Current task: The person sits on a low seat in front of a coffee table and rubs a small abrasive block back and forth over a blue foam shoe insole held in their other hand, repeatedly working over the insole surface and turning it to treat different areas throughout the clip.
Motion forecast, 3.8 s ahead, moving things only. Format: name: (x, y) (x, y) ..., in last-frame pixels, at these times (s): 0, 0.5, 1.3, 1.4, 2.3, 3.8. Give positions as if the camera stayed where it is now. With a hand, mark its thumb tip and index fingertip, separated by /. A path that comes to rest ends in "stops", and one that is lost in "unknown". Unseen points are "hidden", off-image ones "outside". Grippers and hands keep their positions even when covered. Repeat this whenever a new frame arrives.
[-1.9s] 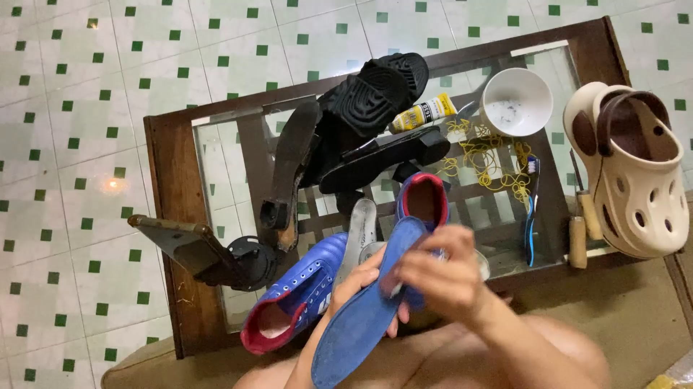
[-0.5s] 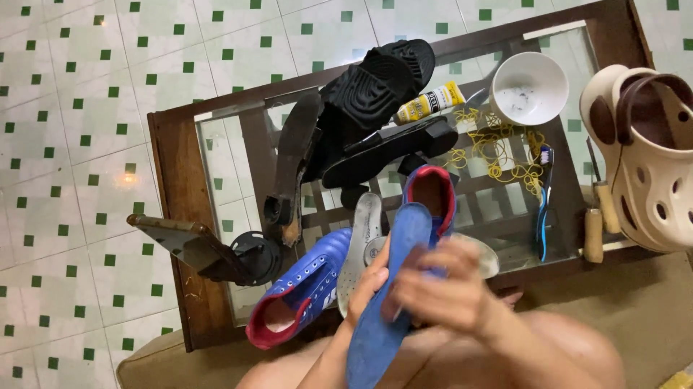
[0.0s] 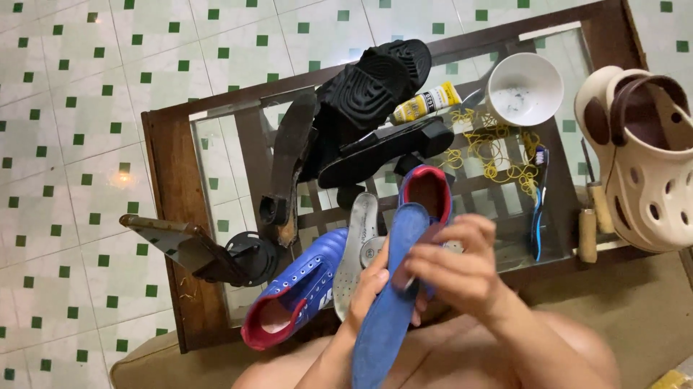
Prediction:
blue foam insole: (392, 297) (388, 290) (379, 303) (379, 301) (375, 301) (394, 310)
small reddish-brown abrasive block: (416, 257) (387, 309) (397, 292) (386, 313) (394, 304) (433, 273)
left hand: (384, 274)/(411, 229) (381, 277)/(397, 232) (378, 281)/(410, 238) (375, 279)/(401, 236) (374, 275)/(406, 238) (393, 293)/(401, 231)
right hand: (410, 267)/(407, 263) (381, 321)/(382, 326) (399, 293)/(395, 300) (378, 332)/(378, 334) (390, 319)/(386, 325) (444, 271)/(441, 265)

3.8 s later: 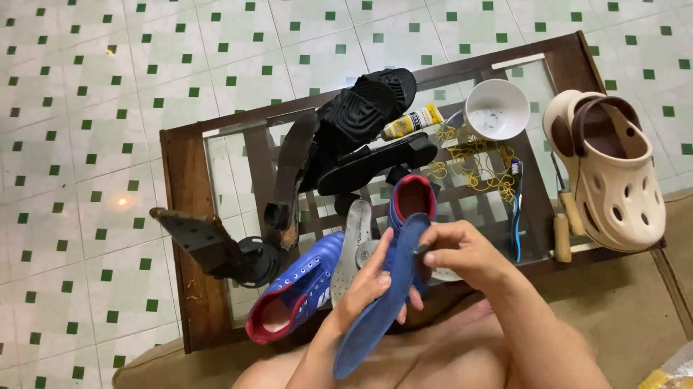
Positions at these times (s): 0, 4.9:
blue foam insole: (387, 297) (395, 232)
small reddish-brown abrasive block: (421, 263) (432, 219)
right hand: (430, 261)/(427, 255) (426, 207)/(432, 201)

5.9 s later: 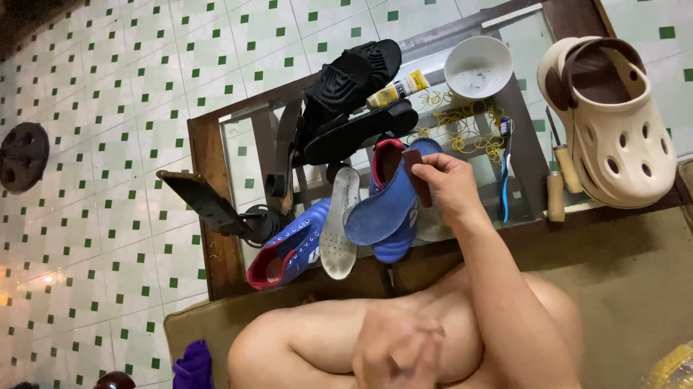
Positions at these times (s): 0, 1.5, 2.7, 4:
small reddish-brown abrasive block: (417, 177) (415, 176) (426, 167) (424, 166)
left hand: (433, 320)/(409, 311) (211, 258)/(198, 244) (302, 317)/(288, 316) (375, 289)/(371, 272)
right hand: (417, 168)/(415, 165) (418, 165)/(419, 160) (434, 153)/(439, 132) (512, 142)/(505, 136)

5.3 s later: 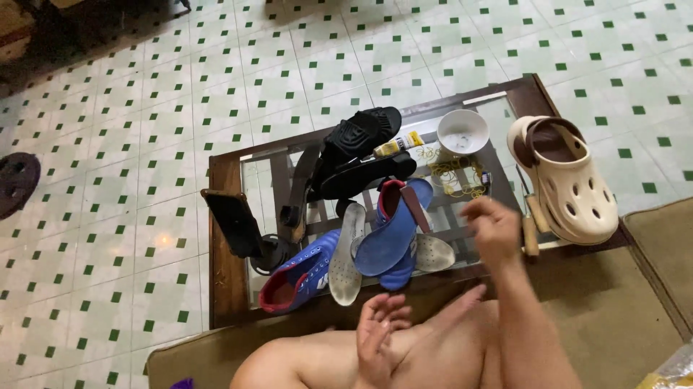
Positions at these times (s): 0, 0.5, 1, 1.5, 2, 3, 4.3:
left hand: (386, 325)/(386, 296) (433, 344)/(417, 284) unknown
right hand: (473, 224)/(457, 214) (399, 260)/(388, 271) (436, 218)/(408, 241) (405, 274)/(359, 250) (405, 294)/(386, 250) (404, 357)/(394, 332) (413, 303)/(377, 264)

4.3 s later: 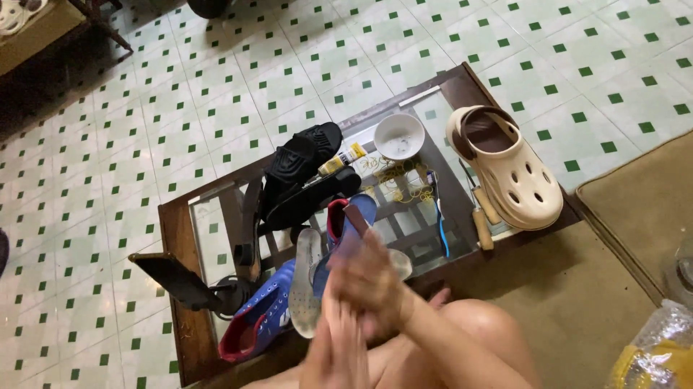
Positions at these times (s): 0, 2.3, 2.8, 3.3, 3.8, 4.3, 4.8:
right hand: (367, 323)/(326, 290) (373, 260)/(343, 259) (534, 280)/(532, 254) (593, 277)/(612, 268) (630, 287)/(626, 273) (454, 378)/(459, 335) outside

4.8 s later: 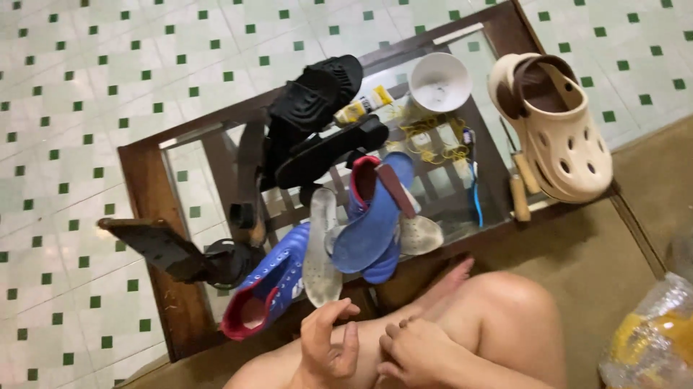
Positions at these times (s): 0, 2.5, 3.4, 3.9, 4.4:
left hand: (352, 328)/(348, 301) (365, 359)/(392, 366) (342, 349)/(345, 326) outside outside
right hand: (381, 368)/(393, 345) (381, 386)/(374, 388) (368, 373)/(369, 374) (347, 319)/(357, 314) (350, 312)/(365, 309)

